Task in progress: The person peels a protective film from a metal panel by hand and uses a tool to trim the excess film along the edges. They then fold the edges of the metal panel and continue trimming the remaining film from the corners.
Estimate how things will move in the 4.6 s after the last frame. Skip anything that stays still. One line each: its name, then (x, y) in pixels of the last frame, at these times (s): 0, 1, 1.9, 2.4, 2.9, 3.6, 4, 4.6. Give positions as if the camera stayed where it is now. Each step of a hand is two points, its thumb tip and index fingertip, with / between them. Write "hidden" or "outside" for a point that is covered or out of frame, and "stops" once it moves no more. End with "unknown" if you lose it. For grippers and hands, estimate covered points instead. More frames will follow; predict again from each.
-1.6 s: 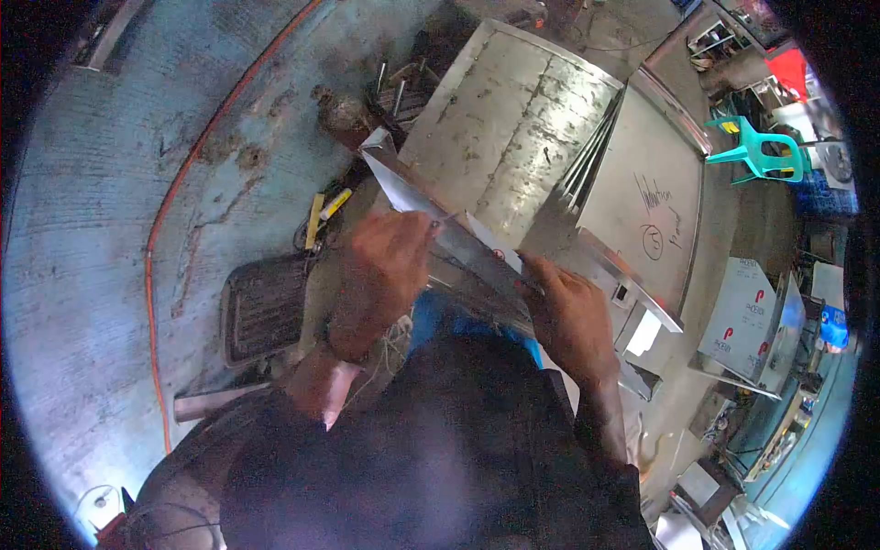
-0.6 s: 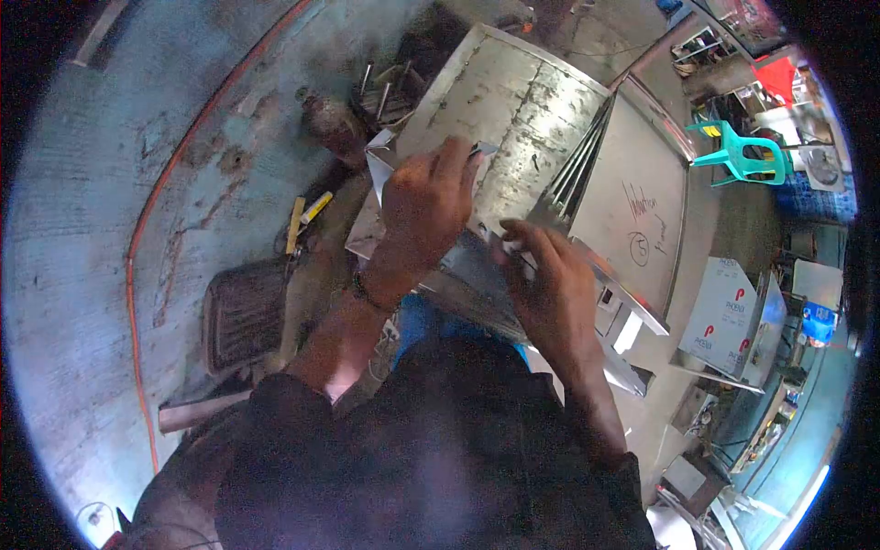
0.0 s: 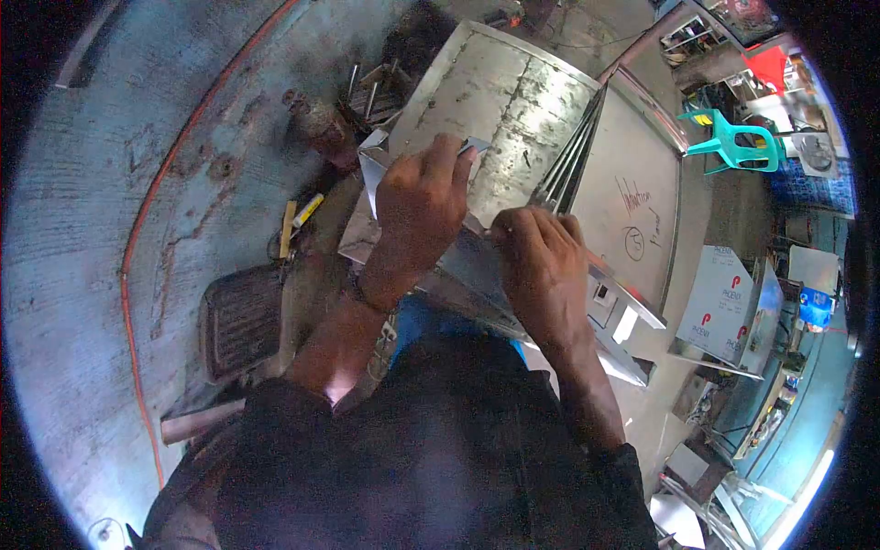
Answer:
film-covered metal panel with folded edges: (474, 264) (494, 283) stops
small triangular metal blade: (474, 146) (479, 252) (482, 246) (481, 241) (476, 241) (481, 244) (472, 248) (477, 258)
left hand: (471, 154)/(455, 154) (465, 260)/(458, 255) (470, 257)/(460, 258) (470, 251)/(463, 249) (464, 250)/(455, 253) (466, 258)/(464, 256) (453, 259)/(452, 262) (460, 268)/(457, 266)
right hand: (505, 238)/(508, 229) (535, 266)/(542, 255) (526, 276)/(534, 262) (535, 271)/(540, 265) (528, 276)/(535, 262) (530, 280)/(537, 269) (524, 282)/(536, 268) (531, 279)/(538, 268)

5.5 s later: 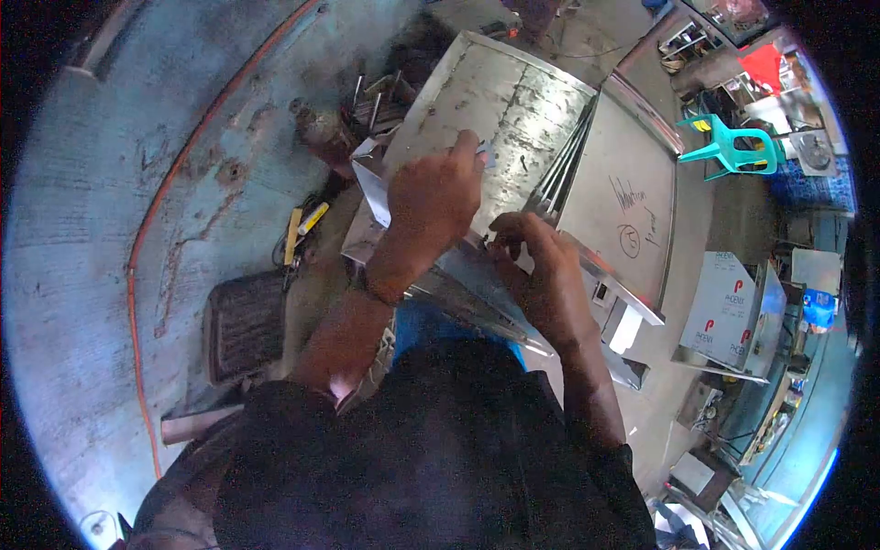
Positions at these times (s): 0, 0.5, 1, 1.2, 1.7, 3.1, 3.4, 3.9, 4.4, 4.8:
film-covered metal panel with folded edges: (470, 269) (468, 272) (483, 274) (497, 277) (520, 299) (541, 297) (534, 293) (539, 296) (563, 325) (561, 325)
small triangular metal blade: (485, 155) (486, 153) (480, 152) (478, 152) (470, 151) (489, 143) (484, 145) (503, 147) (577, 307) (569, 310)
strip of protective film: (495, 243) (484, 243) (568, 295) (612, 323) (665, 421) hidden hidden hidden hidden hidden
left hand: (482, 160)/(466, 152) (482, 160)/(465, 154) (479, 159)/(465, 148) (478, 154)/(464, 146) (471, 151)/(452, 131) (495, 145)/(475, 132) (487, 145)/(470, 130) (503, 163)/(491, 152) (563, 306)/(565, 295) (553, 316)/(563, 306)
right hand: (498, 255)/(499, 234) (502, 264)/(496, 241) (596, 307)/(604, 299) (645, 332)/(649, 332) (729, 403)/(723, 396) (609, 329)/(615, 317) (603, 331)/(608, 314) (597, 327)/(605, 320) (595, 330)/(602, 317) (592, 326)/(599, 317)

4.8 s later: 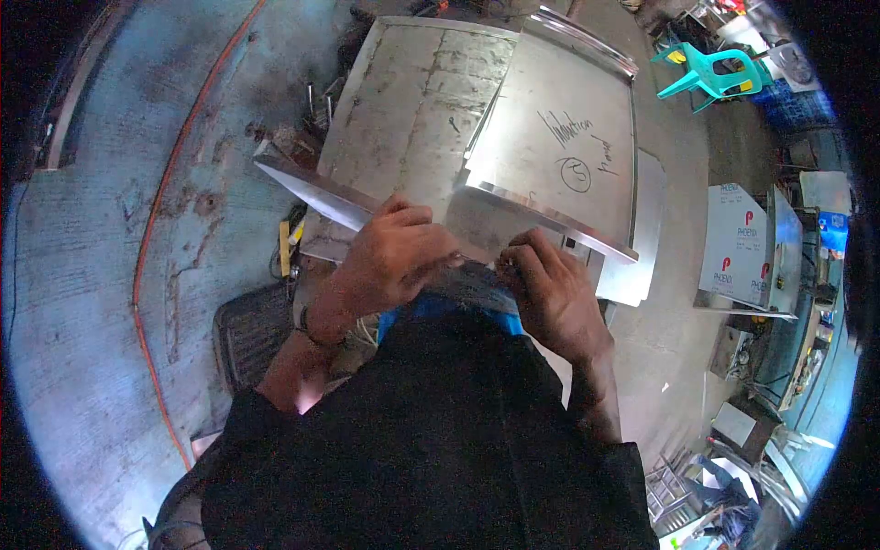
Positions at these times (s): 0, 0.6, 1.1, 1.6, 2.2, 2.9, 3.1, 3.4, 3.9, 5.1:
film-covered metal panel with folded edges: (465, 278) (468, 276) (470, 277) (459, 267) (467, 274) (475, 272) (485, 271) (489, 274) (493, 271) (445, 246)
small triangular metal blade: (465, 258) (468, 252) (473, 258) (456, 241) (481, 201) (485, 202) (485, 205) (482, 207) (483, 205) (540, 298)
strip of protective film: hidden hidden hidden hidden (526, 271) (657, 304) (641, 306) (616, 309) (617, 312) hidden
left hand: (449, 269)/(452, 255) (457, 258)/(451, 248) (454, 265)/(453, 255) (447, 250)/(443, 237) (481, 208)/(466, 199) (486, 206)/(470, 196) (482, 208)/(467, 200) (481, 208)/(465, 201) (480, 203)/(463, 198) (524, 304)/(525, 293)
right hand: (506, 273)/(511, 261) (507, 269)/(512, 254) (504, 275)/(501, 249) (512, 280)/(509, 258) (533, 277)/(533, 262) (687, 317)/(685, 307) (662, 314)/(668, 310) (671, 305)/(662, 309) (670, 280)/(648, 299) (606, 283)/(603, 312)

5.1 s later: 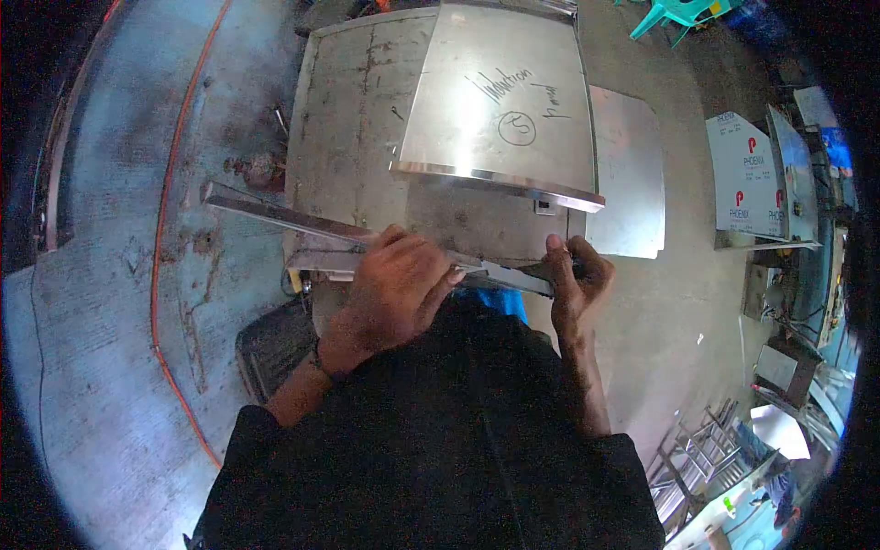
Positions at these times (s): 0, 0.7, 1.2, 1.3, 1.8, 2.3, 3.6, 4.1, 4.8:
film-covered metal panel with folded edges: (360, 236) (359, 234) (357, 234) (356, 235) (358, 236) (363, 236) (341, 237) (342, 239) (345, 245)
small triangular metal blade: (467, 269) (472, 261) (466, 265) (466, 264) (460, 267) (467, 262) (452, 201) (452, 213) (459, 220)
strip of protective film: (516, 279) (517, 276) (516, 275) (516, 274) (516, 273) (519, 272) (503, 285) (493, 273) (493, 282)
left hand: (451, 278)/(447, 267) (460, 269)/(447, 263) (452, 272)/(443, 264) (454, 272)/(443, 264) (452, 272)/(439, 266) (456, 272)/(443, 267) (446, 209)/(436, 203) (451, 226)/(440, 215) (450, 232)/(445, 218)
right hand: (551, 237)/(558, 271) (550, 236)/(557, 269) (553, 233)/(559, 271) (553, 233)/(557, 268) (554, 233)/(557, 267) (554, 231)/(559, 267) (489, 273)/(507, 260) (510, 283)/(510, 263) (493, 285)/(501, 269)

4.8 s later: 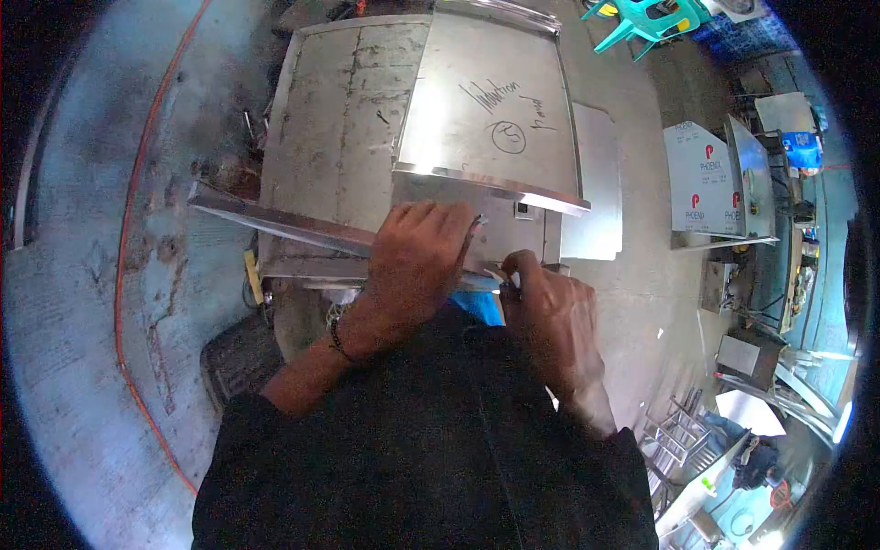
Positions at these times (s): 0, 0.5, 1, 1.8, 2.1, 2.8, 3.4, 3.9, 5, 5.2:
film-covered metal panel with folded edges: (360, 243) (358, 244) (360, 241) (361, 237) (364, 237) (334, 265) (313, 242) (291, 246) (278, 131) (312, 139)
small triangular metal blade: (478, 220) (476, 222) (479, 222) (476, 214) (478, 214) (237, 192) (244, 165) (208, 197) hidden hidden
strip of protective film: (509, 278) (526, 271) (504, 273) (583, 277) (621, 288) hidden hidden hidden hidden hidden
left hand: (469, 231)/(465, 217) (470, 232)/(462, 221) (473, 232)/(466, 218) (472, 225)/(463, 212) (472, 227)/(466, 213) (239, 198)/(228, 196) (252, 175)/(236, 176) (209, 195)/(195, 202) (478, 207)/(487, 174) (522, 204)/(530, 179)
right hand: (508, 281)/(516, 266) (536, 274)/(544, 266) (513, 282)/(519, 268) (609, 275)/(609, 271) (656, 260)/(643, 250) (494, 216)/(488, 215) (468, 216)/(478, 232) (430, 271)/(477, 272) (464, 216)/(457, 215) (491, 233)/(492, 215)

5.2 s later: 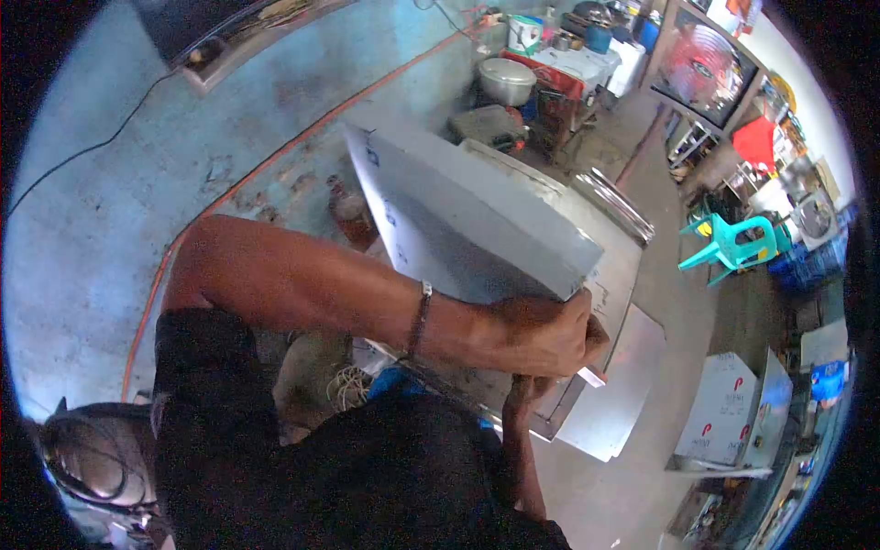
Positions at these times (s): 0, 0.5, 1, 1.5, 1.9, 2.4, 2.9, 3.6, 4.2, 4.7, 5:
film-covered metal panel with folded edges: (461, 234) (475, 271) (487, 274) (449, 227) (418, 220) (362, 205) (361, 200) (369, 203) stops
small triangular metal blade: hidden hidden (471, 161) (453, 146) (313, 151) (310, 168) (321, 167) (323, 174) (328, 158) stops
left hand: (565, 337)/(576, 322) (579, 367)/(592, 350) (446, 170)/(448, 148) (446, 163)/(445, 146) (296, 153)/(297, 153) (301, 170)/(301, 164) (318, 178)/(309, 164) (322, 179)/(312, 173) (317, 179)/(311, 157) (321, 179)/(316, 159) (325, 177)/(316, 161)
right hand: (529, 366)/(535, 356) (514, 357)/(544, 345) (522, 351)/(542, 343) (491, 217)/(545, 199) (485, 193)/(518, 183) (380, 186)/(410, 142) (373, 170)/(411, 147) (381, 182)/(419, 146) (387, 186)/(415, 147) (381, 188)/(415, 148) (372, 178)/(411, 155)

